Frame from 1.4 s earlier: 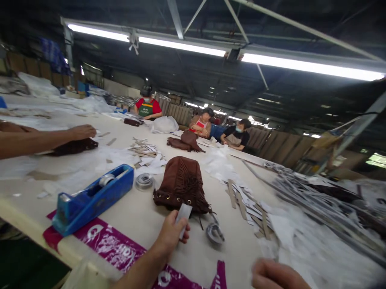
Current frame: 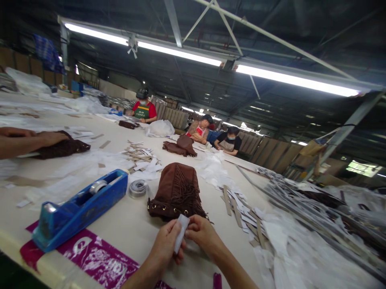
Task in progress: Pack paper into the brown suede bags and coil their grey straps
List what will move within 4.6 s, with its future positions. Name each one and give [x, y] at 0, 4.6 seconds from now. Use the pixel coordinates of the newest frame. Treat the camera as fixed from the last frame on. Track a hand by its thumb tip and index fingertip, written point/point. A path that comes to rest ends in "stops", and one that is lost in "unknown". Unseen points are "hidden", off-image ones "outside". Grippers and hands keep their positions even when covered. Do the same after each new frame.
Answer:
brown suede fringed bag: [186, 144] [181, 194]
left hand: [183, 220]/[185, 224] [192, 216]/[199, 197]

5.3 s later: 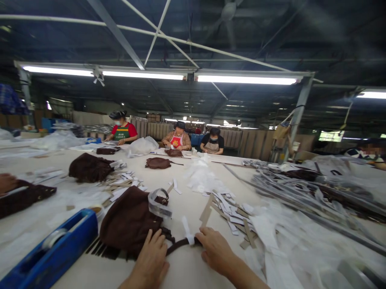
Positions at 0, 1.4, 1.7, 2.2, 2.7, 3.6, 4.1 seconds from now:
brown suede fringed bag: [131, 222] [134, 225] [132, 224] [131, 227] [131, 227] [126, 226] [123, 227]
white paper strip: [188, 231] outside outside outside outside outside outside
left hand: [163, 260]/[170, 247] outside outside outside outside outside outside
right hand: [206, 253]/[198, 243] outside outside outside outside/[182, 288] outside outside

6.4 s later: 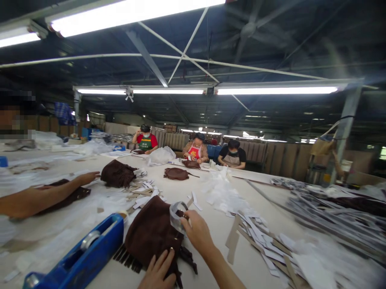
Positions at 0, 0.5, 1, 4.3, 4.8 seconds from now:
brown suede fringed bag: [154, 233] [162, 214] [187, 221] stops
long grey strap: [178, 217] [216, 220] [225, 275] outside outside
left hand: [163, 279]/[170, 283] [147, 264]/[163, 259] outside [213, 265]/[212, 283] unknown
right hand: [183, 222]/[182, 220] [225, 224]/[217, 221] unknown

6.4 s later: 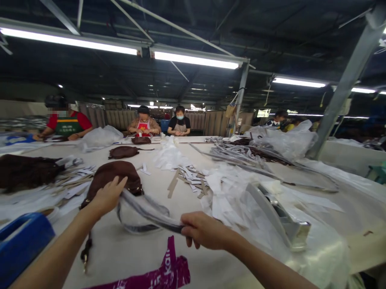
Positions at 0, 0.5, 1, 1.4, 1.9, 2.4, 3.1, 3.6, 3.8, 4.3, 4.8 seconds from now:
long grey strap: [151, 218] [113, 231] [116, 233] [109, 230] [110, 228] [108, 227] [111, 226] [112, 223] [109, 229] [108, 228] [113, 228]
left hand: [113, 195]/[128, 180] [146, 267]/[159, 239] unknown
right hand: [185, 237]/[187, 240] [153, 264]/[150, 257] [187, 219]/[189, 226] [180, 235]/[181, 241] [193, 231]/[188, 231] [186, 231]/[188, 237] [192, 246]/[191, 255] [193, 244]/[191, 246] [197, 244]/[193, 248] [196, 252]/[192, 253] [200, 256]/[196, 253]

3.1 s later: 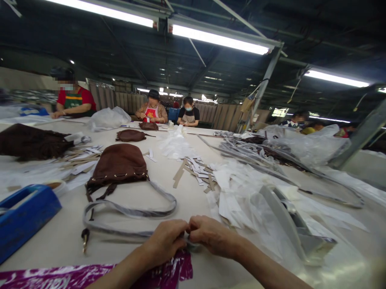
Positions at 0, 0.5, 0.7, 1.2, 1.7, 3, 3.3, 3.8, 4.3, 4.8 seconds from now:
long grey strap: [115, 209] [116, 206] [113, 211] [112, 210] [117, 210] [132, 218] [133, 217] [135, 220] [140, 217] [142, 215]
left hand: [180, 242]/[189, 238] [184, 243]/[190, 248] [188, 242]/[192, 245] [190, 246]/[192, 244] [194, 246]/[193, 247] [190, 250]/[199, 250] [199, 251]/[200, 255] [193, 247]/[200, 245] [197, 239]/[199, 241] [193, 237]/[196, 242]
right hand: [196, 241]/[195, 249] [198, 238]/[196, 240] [202, 240]/[198, 243] [200, 247]/[196, 248] [204, 251]/[199, 248] [206, 251]/[204, 252] [207, 250]/[205, 252] [205, 249]/[200, 245] [209, 241]/[203, 241] [206, 241]/[201, 239]

